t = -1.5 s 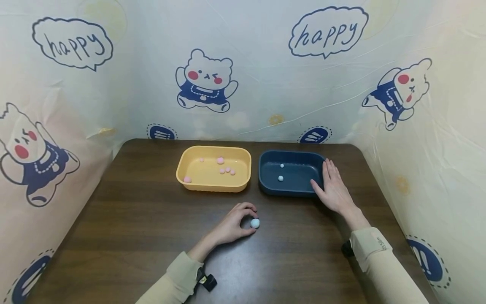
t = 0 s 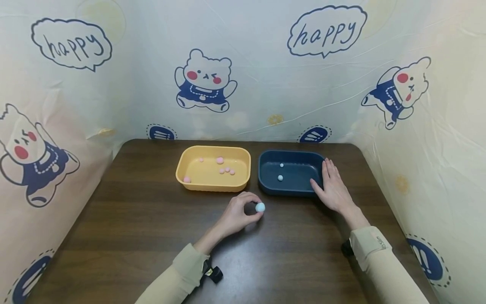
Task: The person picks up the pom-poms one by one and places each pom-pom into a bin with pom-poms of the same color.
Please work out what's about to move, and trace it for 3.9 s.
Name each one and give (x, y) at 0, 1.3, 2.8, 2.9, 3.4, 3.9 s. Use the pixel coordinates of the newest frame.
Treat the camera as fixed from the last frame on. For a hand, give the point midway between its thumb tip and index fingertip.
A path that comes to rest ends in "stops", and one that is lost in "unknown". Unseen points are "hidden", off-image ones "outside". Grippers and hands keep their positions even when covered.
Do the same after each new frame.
large light blue pom-pom: (260, 207) (274, 189) (279, 169) (279, 167) (280, 166) (270, 165)
left hand: (256, 210) (269, 191) (274, 171) (274, 169) (275, 166) unknown

